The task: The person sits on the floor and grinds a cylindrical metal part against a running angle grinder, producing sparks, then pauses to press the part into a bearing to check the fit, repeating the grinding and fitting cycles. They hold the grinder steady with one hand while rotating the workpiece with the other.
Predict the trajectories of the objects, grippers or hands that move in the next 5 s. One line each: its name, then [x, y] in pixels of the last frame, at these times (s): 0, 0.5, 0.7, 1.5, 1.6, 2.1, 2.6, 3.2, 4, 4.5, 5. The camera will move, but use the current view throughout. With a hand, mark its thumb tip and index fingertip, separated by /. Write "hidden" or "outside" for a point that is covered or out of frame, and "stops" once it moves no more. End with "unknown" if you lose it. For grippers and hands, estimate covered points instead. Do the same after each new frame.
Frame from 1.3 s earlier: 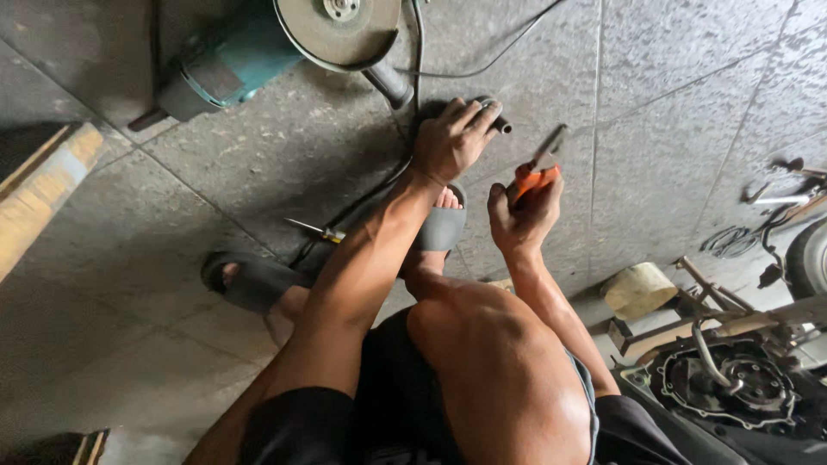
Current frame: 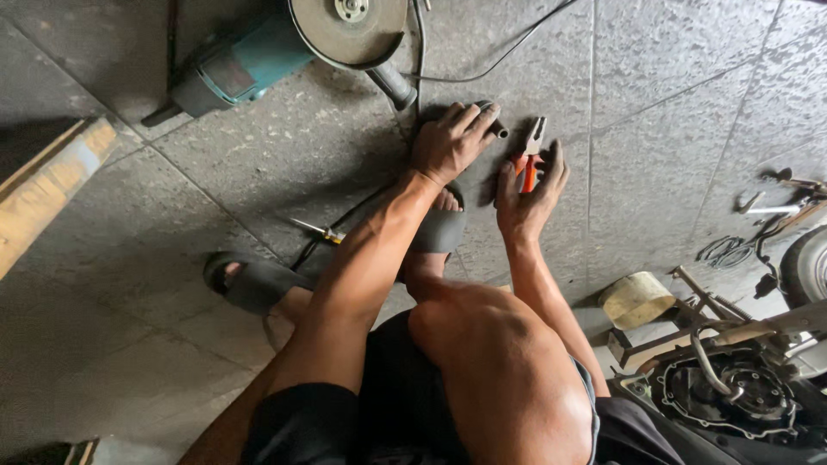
cylindrical metal part: [496, 128] [497, 124] [498, 121] [497, 124] [499, 124] [474, 105] [442, 137] [420, 107] [431, 76] [423, 22] outside
left hand: [506, 123]/[511, 90] [500, 123]/[492, 78] [500, 122]/[491, 83] [496, 126]/[492, 85] [499, 122]/[493, 80] [339, 142]/[319, 116] unknown
right hand: [511, 153]/[564, 123] [500, 132]/[509, 120] [499, 128]/[510, 122] [491, 137]/[508, 123] [501, 132]/[516, 123] [488, 114]/[473, 95] [453, 94]/[439, 59] [430, 82]/[406, 58] [449, 64]/[426, 35] [435, 8]/outside outside

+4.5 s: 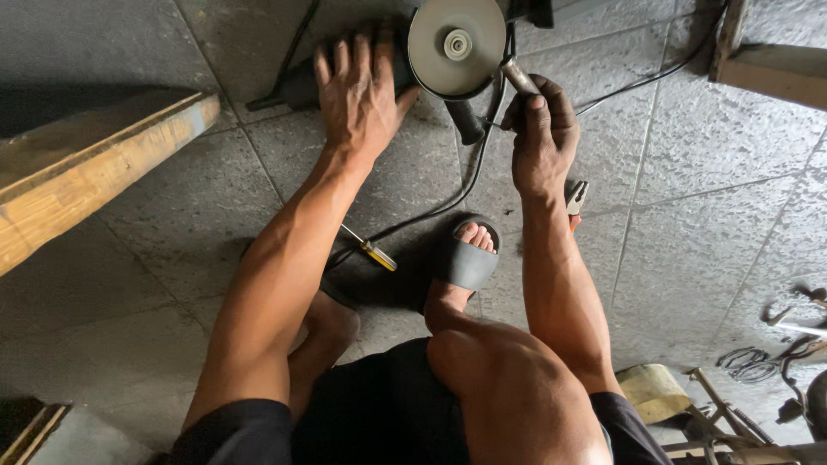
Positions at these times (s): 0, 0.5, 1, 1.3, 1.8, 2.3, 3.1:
cylindrical metal part: [521, 80] [513, 60] [515, 57] [515, 58] [514, 68] [532, 69] [586, 79]
left hand: [424, 84]/[387, 6] [424, 84]/[388, 6] [422, 85]/[389, 7] [422, 84]/[389, 7] [422, 85]/[389, 9] [390, 102]/[353, 72] [381, 99]/[353, 71]
right hand: [536, 71]/[522, 50] [525, 60]/[526, 35] [527, 58]/[531, 50] [531, 51]/[530, 56] [520, 74]/[525, 65] [526, 59]/[545, 20] [579, 25]/outside

